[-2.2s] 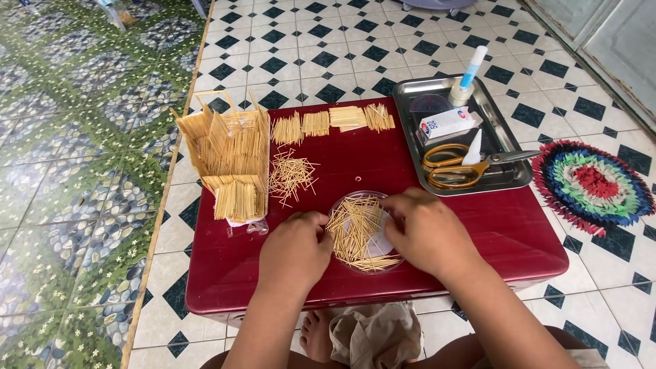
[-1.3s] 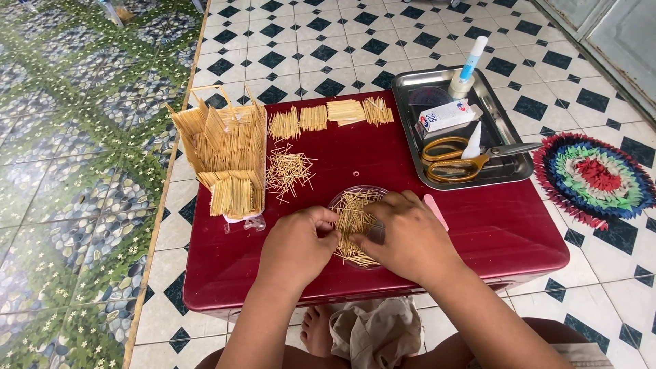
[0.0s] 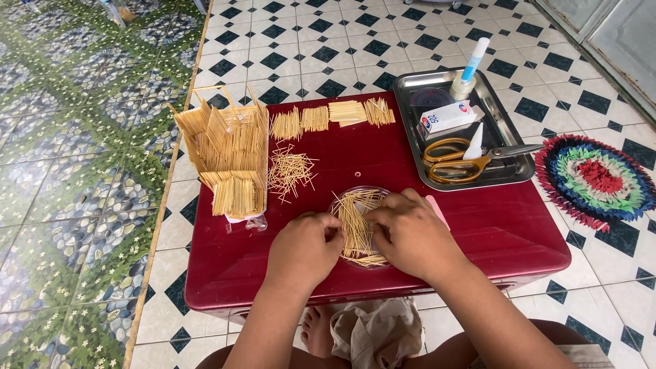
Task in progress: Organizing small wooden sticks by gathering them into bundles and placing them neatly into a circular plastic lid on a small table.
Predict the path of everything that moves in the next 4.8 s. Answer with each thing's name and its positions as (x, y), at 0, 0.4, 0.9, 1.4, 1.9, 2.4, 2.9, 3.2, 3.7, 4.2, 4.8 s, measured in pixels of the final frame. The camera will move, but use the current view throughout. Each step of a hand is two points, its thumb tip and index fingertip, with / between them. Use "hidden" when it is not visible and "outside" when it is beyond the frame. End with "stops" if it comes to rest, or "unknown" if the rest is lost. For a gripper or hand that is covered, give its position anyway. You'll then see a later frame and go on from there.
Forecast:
single thin wooden stick: hidden hidden hidden hidden hidden (345, 184) (340, 184) (351, 175) (366, 197) hidden hidden
left hand: (342, 235)/(339, 227) (342, 234)/(345, 227) (339, 234)/(341, 223) (335, 233)/(337, 226) (335, 227)/(332, 208) (339, 227)/(337, 210) (337, 224)/(335, 209) (336, 228)/(337, 215) (339, 228)/(340, 220) (339, 225)/(338, 212) (336, 225)/(347, 204)
right hand: (376, 231)/(369, 223) (375, 233)/(365, 225) (384, 224)/(374, 219) (385, 225)/(378, 221) (377, 214)/(364, 193) (372, 204)/(361, 187) (353, 175)/(356, 180) (361, 184)/(373, 184) (374, 199)/(373, 197) (379, 220)/(374, 216) (380, 228)/(366, 222)

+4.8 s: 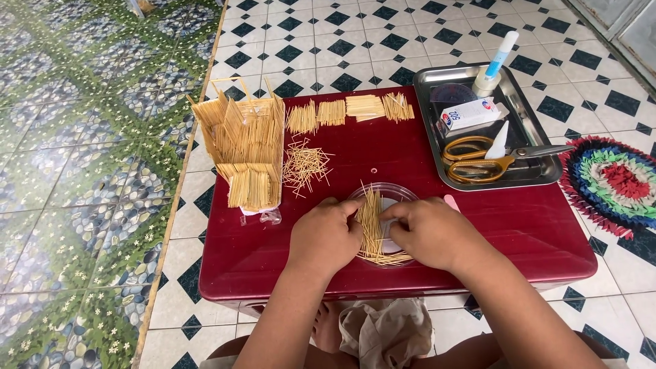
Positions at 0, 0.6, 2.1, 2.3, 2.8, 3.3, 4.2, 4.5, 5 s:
left hand: (352, 221)/(363, 200) (355, 222)/(370, 206) (369, 247)/(354, 210) (365, 240)/(353, 209) (350, 224)/(350, 216) (355, 225)/(355, 220) (360, 254)/(356, 234) (362, 252)/(359, 233) (366, 256)/(363, 235)
right hand: (396, 226)/(382, 219) (397, 228)/(384, 220) (407, 238)/(401, 228) (406, 227)/(402, 219) (396, 226)/(393, 222) (395, 225)/(393, 221) (388, 263)/(392, 251) stops

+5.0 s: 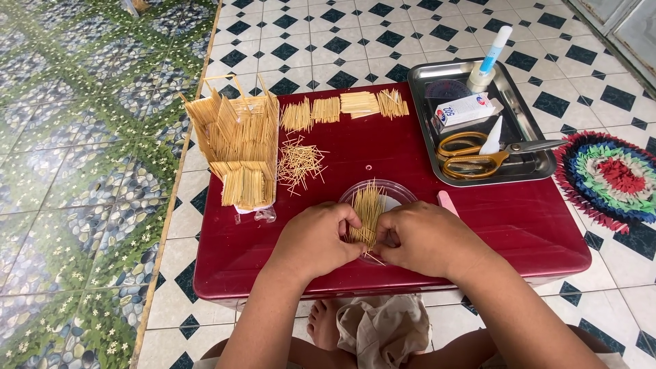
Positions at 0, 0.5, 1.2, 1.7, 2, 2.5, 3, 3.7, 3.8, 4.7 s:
left hand: (360, 252)/(358, 231) (346, 234)/(348, 225) (343, 230)/(346, 222) (346, 227)/(346, 221) (340, 223)/(342, 216) (338, 220)/(339, 214) (336, 227)/(340, 219) (342, 226)/(348, 221) (340, 225)/(345, 219) (339, 219)/(344, 204)
right hand: (381, 255)/(385, 249) (389, 245)/(390, 240) (389, 243)/(388, 236) (390, 220)/(389, 217) (392, 234)/(390, 232) (388, 228)/(386, 227) (390, 228)/(388, 227) (389, 233)/(383, 228) (392, 227)/(385, 218) (396, 207)/(372, 185)

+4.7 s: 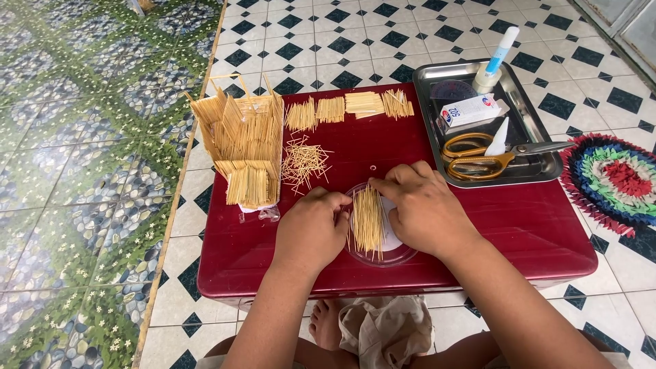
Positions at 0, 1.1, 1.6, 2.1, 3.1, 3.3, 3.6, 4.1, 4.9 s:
left hand: (343, 219)/(348, 204) (350, 235)/(366, 217) (347, 229)/(359, 214) (344, 230)/(354, 208) (341, 225)/(345, 216) (336, 224)/(342, 215) (342, 225)/(344, 213) (352, 231)/(349, 216) (350, 232)/(353, 211)
right hand: (400, 208)/(376, 186) (399, 221)/(374, 197) (395, 222)/(372, 204) (394, 225)/(370, 208) (391, 230)/(386, 210) (390, 230)/(386, 211) (391, 230)/(385, 210) (389, 235)/(384, 212) (394, 215)/(373, 189)

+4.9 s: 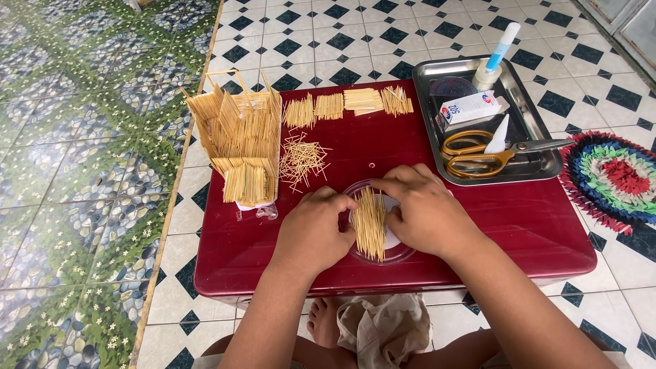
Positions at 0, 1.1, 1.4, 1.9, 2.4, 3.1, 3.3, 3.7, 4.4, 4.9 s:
left hand: (349, 230)/(352, 209) (358, 228)/(360, 199) (352, 226)/(355, 197) (348, 228)/(354, 205) (351, 230)/(357, 207) (359, 231)/(366, 197) (362, 234)/(369, 203) (362, 234)/(370, 200) (354, 232)/(361, 205) (347, 230)/(350, 200)
right hand: (393, 213)/(372, 186) (395, 212)/(376, 190) (394, 213)/(371, 197) (396, 216)/(372, 196) (404, 216)/(383, 198) (407, 215)/(388, 198) (405, 217)/(385, 196) (398, 217)/(386, 195) (398, 217)/(379, 204) (399, 217)/(373, 198)

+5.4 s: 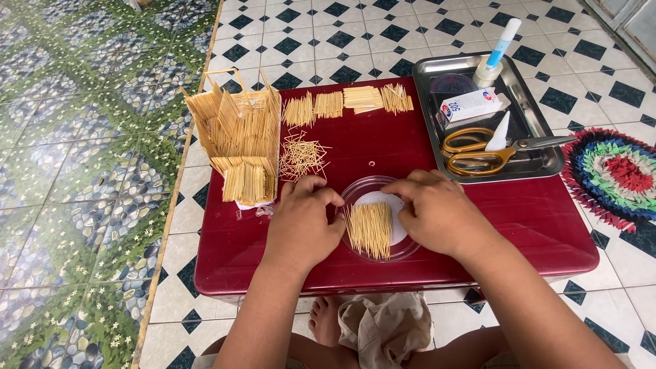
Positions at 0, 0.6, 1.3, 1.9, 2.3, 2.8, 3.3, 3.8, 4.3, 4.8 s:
left hand: (336, 220)/(340, 207) (351, 226)/(351, 217) (353, 227)/(355, 208) (354, 230)/(357, 205) (355, 230)/(359, 212) (354, 232)/(365, 206) (349, 233)/(364, 211) (344, 230)/(357, 207) (352, 224)/(352, 208) (352, 226)/(358, 212)
right hand: (407, 212)/(386, 196) (397, 226)/(393, 214) (393, 229)/(379, 206) (396, 228)/(385, 202) (397, 229)/(387, 208) (398, 225)/(380, 201) (407, 219)/(385, 208) (402, 222)/(374, 208) stops

